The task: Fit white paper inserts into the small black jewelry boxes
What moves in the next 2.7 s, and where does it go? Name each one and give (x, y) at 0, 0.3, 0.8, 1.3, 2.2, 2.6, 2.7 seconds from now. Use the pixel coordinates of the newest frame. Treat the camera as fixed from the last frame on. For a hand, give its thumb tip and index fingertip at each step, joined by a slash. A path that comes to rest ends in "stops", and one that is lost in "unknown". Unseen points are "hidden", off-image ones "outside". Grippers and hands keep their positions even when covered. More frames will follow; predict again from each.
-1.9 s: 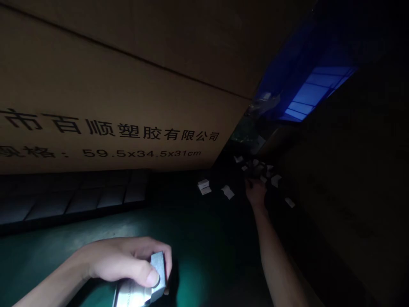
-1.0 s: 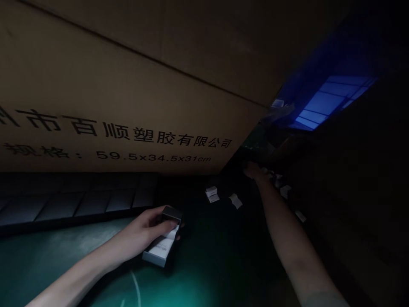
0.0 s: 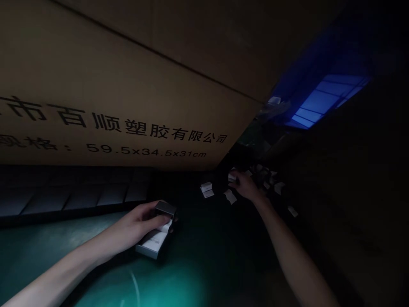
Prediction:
small black jewelry box: (157, 230) (156, 231) (156, 230) (159, 229) (164, 221) stops
white paper insert: hidden hidden hidden (243, 180) (217, 184) (163, 209) (163, 208)
left hand: (173, 214)/(173, 219) (173, 213)/(174, 219) (173, 215)/(175, 216) (173, 214)/(175, 213) (165, 220)/(159, 198) (170, 244)/(157, 195) (170, 243)/(158, 195)
right hand: (230, 182)/(228, 174) (228, 179)/(227, 175) (229, 181)/(227, 175) (240, 179)/(238, 175) (227, 188)/(222, 184) (174, 209)/(168, 209) (174, 209)/(167, 208)

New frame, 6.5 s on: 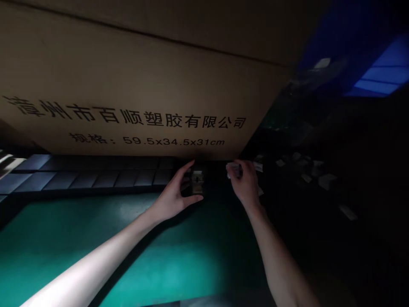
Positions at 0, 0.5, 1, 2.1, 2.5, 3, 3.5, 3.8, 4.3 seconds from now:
white paper insert: (259, 191) (249, 188) (211, 176) (195, 185) (189, 189) (190, 188) (194, 187) stops
left hand: (202, 195)/(194, 161) (202, 197)/(197, 163) (201, 194)/(194, 160) (197, 187)/(195, 171) (193, 186)/(193, 173) (191, 184)/(192, 168) (191, 188)/(193, 172) stops
right hand: (227, 166)/(231, 162) (248, 191)/(248, 185) (217, 172)/(217, 167) (203, 187)/(202, 185) (199, 188)/(202, 187) (194, 194)/(193, 187) (202, 186)/(199, 189) (203, 186)/(203, 195) (198, 185)/(205, 170)

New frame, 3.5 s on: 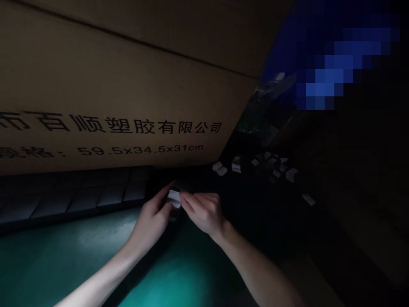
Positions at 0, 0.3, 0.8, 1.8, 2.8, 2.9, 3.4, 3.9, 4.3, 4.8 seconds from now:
small black jewelry box: (175, 200) (176, 201) (180, 193) (176, 200) (182, 198) (182, 201) (179, 195) (175, 192) stops
folded white paper insert stack: (219, 169) (219, 169) (219, 169) (219, 169) (219, 168) (219, 168) (206, 181) (199, 190) (193, 193) (192, 195)
white paper insert: (174, 198) (174, 198) (173, 199) (175, 201) (181, 195) (182, 198) (177, 192) (173, 188) stops
left hand: (171, 200)/(173, 181) (170, 201)/(174, 182) (169, 202)/(174, 180) (175, 206)/(181, 184) (180, 220)/(179, 181) (179, 224)/(181, 183) (188, 208)/(174, 182) (185, 202)/(170, 178) (185, 203)/(171, 177) (184, 205)/(173, 178)
right hand: (183, 197)/(180, 200) (184, 196)/(185, 206) (178, 196)/(185, 178) (185, 196)/(172, 184) (220, 174)/(220, 157) (221, 174)/(220, 159) (202, 186)/(205, 180) (199, 198)/(197, 188) (193, 201)/(190, 189) (186, 202)/(192, 194)

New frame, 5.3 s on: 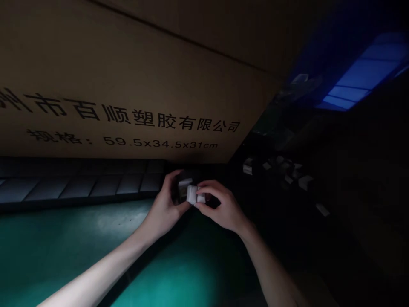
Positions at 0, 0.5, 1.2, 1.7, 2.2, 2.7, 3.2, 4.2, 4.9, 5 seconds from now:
small black jewelry box: (184, 189) (184, 187) (183, 188) (185, 189) (187, 189) (186, 192) (189, 194) (191, 195) (193, 189) (191, 186)
left hand: (194, 197)/(184, 172) (196, 198)/(184, 174) (192, 200)/(185, 175) (191, 202)/(187, 174) (192, 202)/(188, 170) (188, 207)/(190, 171) (189, 206)/(189, 169) (192, 204)/(194, 177) (192, 188)/(191, 172) (190, 185)/(187, 170)
right hand: (198, 204)/(196, 196) (199, 203)/(192, 194) (197, 204)/(200, 192) (200, 206)/(196, 193) (203, 200)/(196, 187) (198, 208)/(190, 193) (198, 206)/(186, 192) (194, 192)/(198, 191) (198, 189)/(200, 184) (197, 188)/(199, 184)

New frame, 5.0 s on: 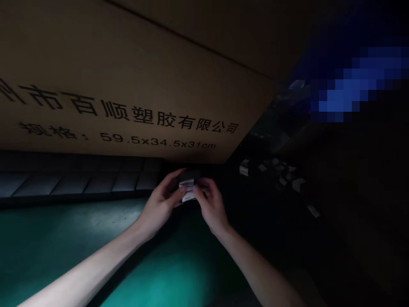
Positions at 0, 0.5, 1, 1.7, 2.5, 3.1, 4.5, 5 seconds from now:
small black jewelry box: (188, 186) (186, 184) (192, 191) (187, 195) (192, 194) (192, 198) hidden hidden
folded white paper insert stack: (187, 193) (185, 187) (192, 197) (188, 198) (192, 197) (193, 201) hidden hidden
white paper insert: hidden hidden (291, 175) (271, 178) (205, 181) (193, 189) hidden hidden
left hand: (187, 185)/(185, 170) (193, 191)/(185, 170) (192, 189)/(187, 176) (190, 190)/(183, 179) (199, 205)/(187, 177) (200, 208)/(191, 180) unknown
right hand: (194, 187)/(196, 183) (189, 190)/(187, 182) (290, 180)/(286, 176) (274, 179)/(276, 172) (208, 185)/(213, 176) (202, 191)/(196, 186) (233, 173)/(228, 169) (274, 187)/(274, 181)

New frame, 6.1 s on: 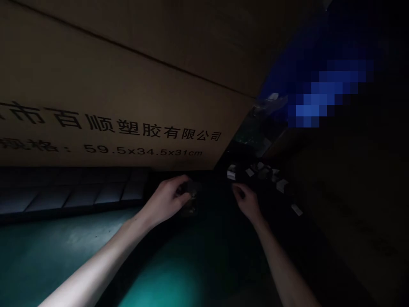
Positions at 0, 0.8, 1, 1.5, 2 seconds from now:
small black jewelry box: (189, 198) (175, 209) (173, 205) (171, 199) (176, 198)
white paper insert: (250, 171) (245, 167) (211, 161) (172, 198) (173, 197)
left hand: (192, 192)/(195, 189) (182, 195)/(187, 196) (177, 192)/(183, 194) (170, 181)/(175, 189) (171, 211)/(183, 180)
right hand: (235, 190)/(231, 186) (249, 163)/(249, 160) (214, 168)/(218, 158) (182, 199)/(178, 197) (186, 199)/(173, 189)

